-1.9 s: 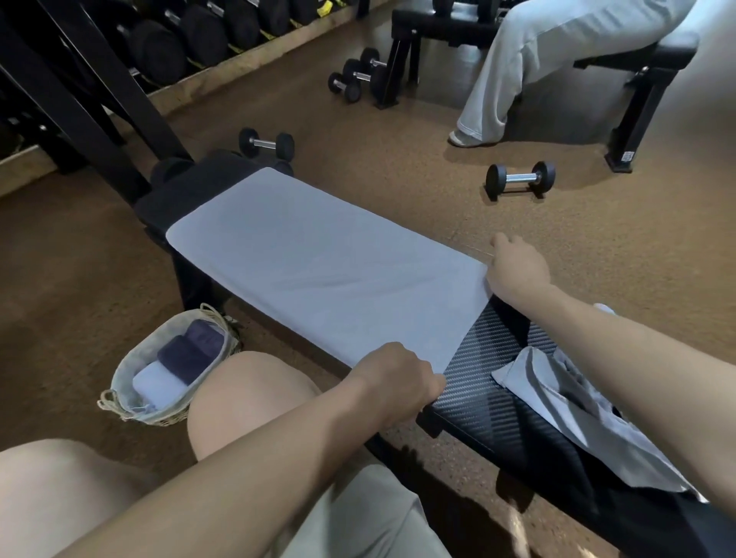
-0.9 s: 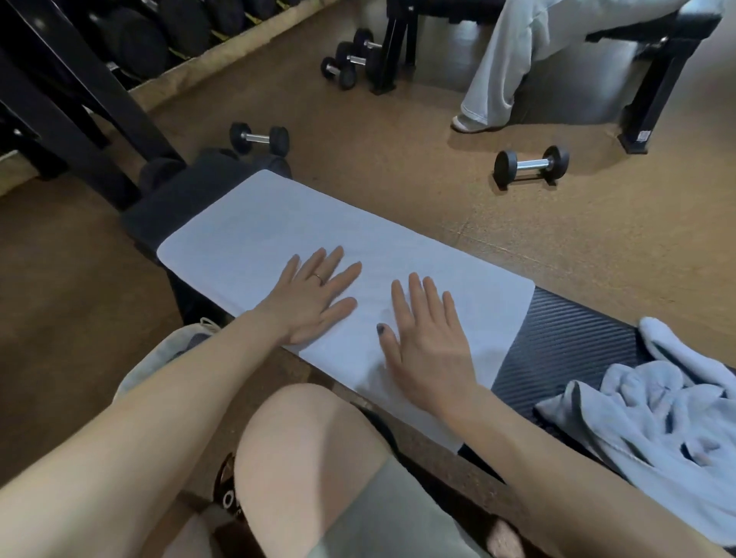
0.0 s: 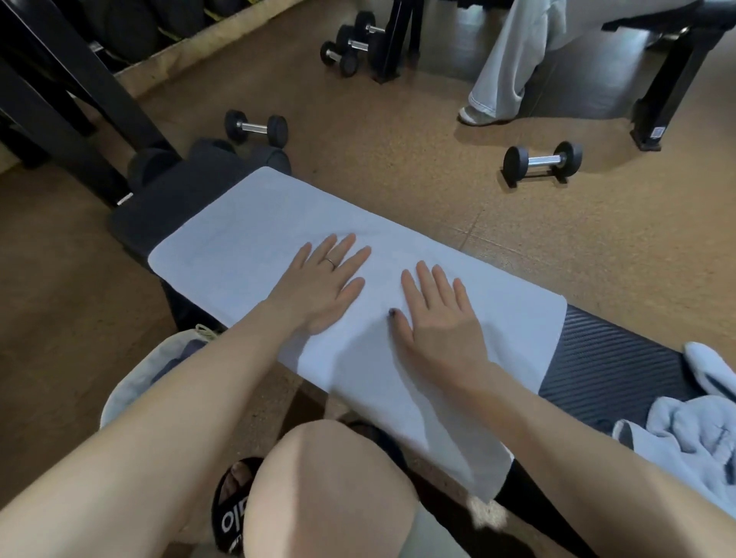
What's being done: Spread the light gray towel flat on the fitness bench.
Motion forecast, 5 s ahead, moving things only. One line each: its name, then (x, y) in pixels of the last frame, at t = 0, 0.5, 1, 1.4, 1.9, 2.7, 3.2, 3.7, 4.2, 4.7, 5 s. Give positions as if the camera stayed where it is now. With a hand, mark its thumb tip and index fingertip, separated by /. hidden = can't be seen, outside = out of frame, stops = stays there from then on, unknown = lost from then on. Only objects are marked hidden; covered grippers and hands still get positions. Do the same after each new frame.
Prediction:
left hand: (359, 275)/(364, 242) (327, 230)/(333, 203) (288, 210)/(294, 188) (268, 186)/(275, 174) (305, 189)/(307, 157) (372, 290)/(369, 253) (359, 289)/(360, 253) (229, 255)/(225, 225) (203, 241)/(175, 218) (250, 239)/(216, 211) (251, 238)/(215, 212)
right hand: (400, 307)/(414, 281) (388, 260)/(405, 241) (312, 208)/(327, 193) (300, 201)/(314, 195) (336, 205)/(345, 201) (514, 296)/(526, 276) (485, 292)/(505, 264) (323, 279)/(328, 251) (312, 272)/(318, 240) (258, 203)/(251, 186) (227, 212)/(217, 197)

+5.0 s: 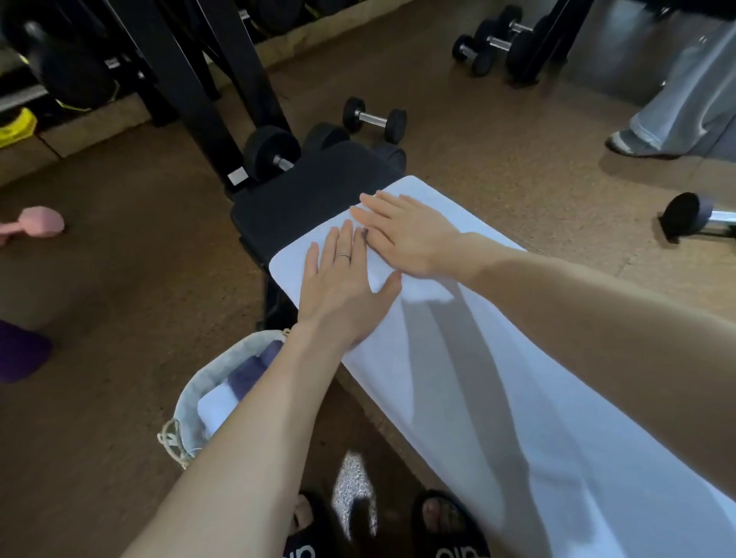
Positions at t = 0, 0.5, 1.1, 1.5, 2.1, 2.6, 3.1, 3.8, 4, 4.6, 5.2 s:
light gray towel: (489, 374) (489, 374) (489, 374) (489, 374) (489, 374) (500, 367) (506, 370) (481, 332) (455, 307) (429, 296) (430, 296)
left hand: (393, 267)/(354, 224) (391, 267)/(355, 226) (478, 382)/(474, 324) (589, 538)/(588, 428) outside/(656, 519) outside outside (522, 469)/(561, 508) (389, 350)/(394, 347) (281, 272)/(283, 277) (277, 265)/(281, 270)
right hand: (369, 228)/(357, 205) (405, 186)/(412, 161) outside/(557, 500) outside outside outside outside outside (678, 203)/(679, 192) (440, 166)/(438, 172) (454, 173)/(450, 177)

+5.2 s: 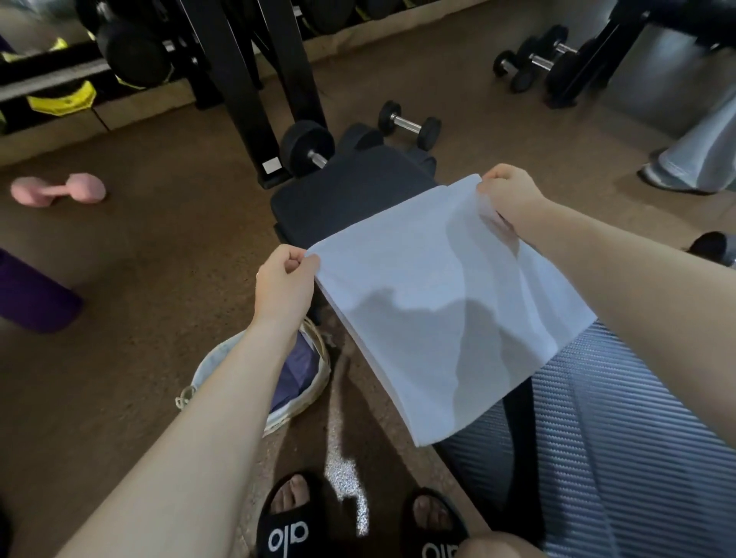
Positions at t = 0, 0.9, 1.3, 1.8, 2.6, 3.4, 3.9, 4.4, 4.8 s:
light gray towel: (446, 301) (443, 298) (432, 295) (433, 326) (447, 330) (449, 317) (451, 309) (483, 267) (622, 116)
left hand: (311, 254)/(315, 259) (304, 254)/(306, 250) (283, 256)/(305, 243) (245, 273)/(274, 269) (203, 281)/(236, 264) (193, 248)/(222, 219) (191, 223)/(241, 168) (277, 149)/(310, 132) outside
right hand: (486, 187)/(481, 191) (465, 181)/(466, 177) (521, 176)/(511, 174) (685, 218)/(680, 211) outside outside outside outside outside

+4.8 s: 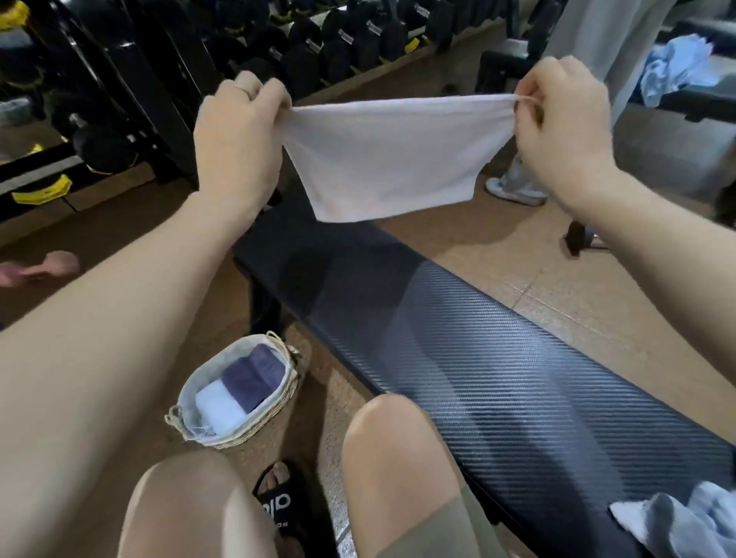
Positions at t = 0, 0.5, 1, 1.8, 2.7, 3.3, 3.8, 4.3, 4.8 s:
light gray towel: (397, 155) (420, 322) (421, 340) (418, 347) (422, 342) (440, 334) (433, 324) (403, 300) (398, 310)
left hand: (262, 115)/(271, 104) (282, 352)/(299, 348) (301, 353)/(320, 344) (390, 283)/(383, 257) (456, 327)/(445, 309) (458, 436)/(458, 428) (424, 388)/(419, 395) (327, 309)/(328, 311) (319, 316)/(320, 331)
right hand: (529, 96)/(524, 96) (487, 445)/(479, 432) (458, 445)/(469, 444) (443, 312)/(456, 292) (505, 301)/(510, 303) (554, 326)/(560, 324) (544, 285)/(539, 282) (446, 237)/(445, 237) (433, 237)/(440, 250)

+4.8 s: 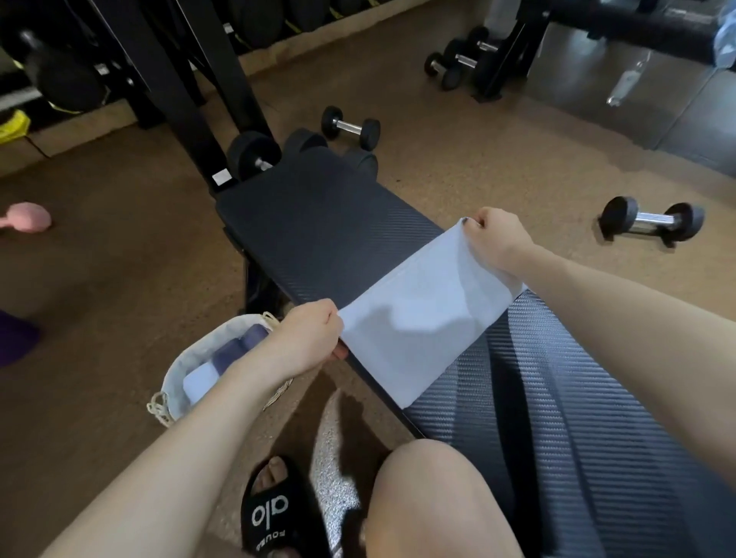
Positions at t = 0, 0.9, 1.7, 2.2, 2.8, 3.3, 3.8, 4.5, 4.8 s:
left hand: (330, 316)/(331, 334) (343, 320)/(344, 320) (342, 329)/(344, 327) (334, 313)/(334, 311) (336, 299)/(332, 303) (340, 290)/(349, 291) (337, 300)/(342, 301) (401, 326)/(387, 283) (401, 338)/(379, 287)
right hand: (473, 219)/(482, 236) (495, 225)/(488, 230) (486, 236)/(483, 237) (479, 221)/(474, 227) (455, 236)/(454, 224) (428, 274)/(426, 256) (487, 225)/(484, 229) (400, 292)/(395, 259) (468, 235)/(473, 215)

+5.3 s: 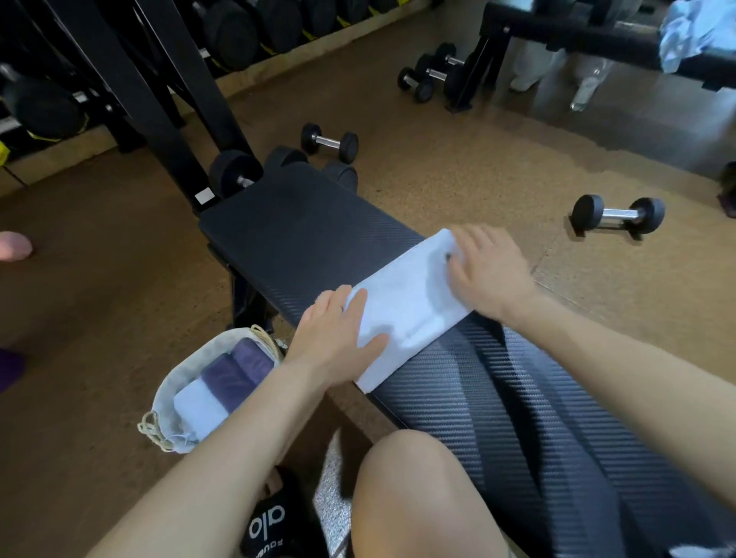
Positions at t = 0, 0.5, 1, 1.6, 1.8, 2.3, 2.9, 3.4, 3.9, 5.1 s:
light gray towel: (405, 301) (413, 308) (415, 311) (419, 331) (421, 327) (432, 324) (430, 322) (427, 321) (427, 318) (420, 298)
left hand: (381, 329)/(363, 297) (333, 329)/(324, 315) (335, 361)/(309, 343) (337, 370)/(353, 370) (344, 390)/(363, 376) (379, 363)/(369, 381) (386, 340)/(363, 363) (383, 345)/(376, 319) (408, 381)/(409, 351) (389, 306)/(376, 289)
right hand: (457, 254)/(461, 241) (397, 423)/(377, 357) (412, 391)/(400, 381) (448, 414)/(430, 395) (449, 403)/(436, 384) (479, 369)/(498, 404) (479, 360)/(482, 369) (472, 358)/(476, 353) (469, 384)/(472, 360) (461, 291)/(477, 299)

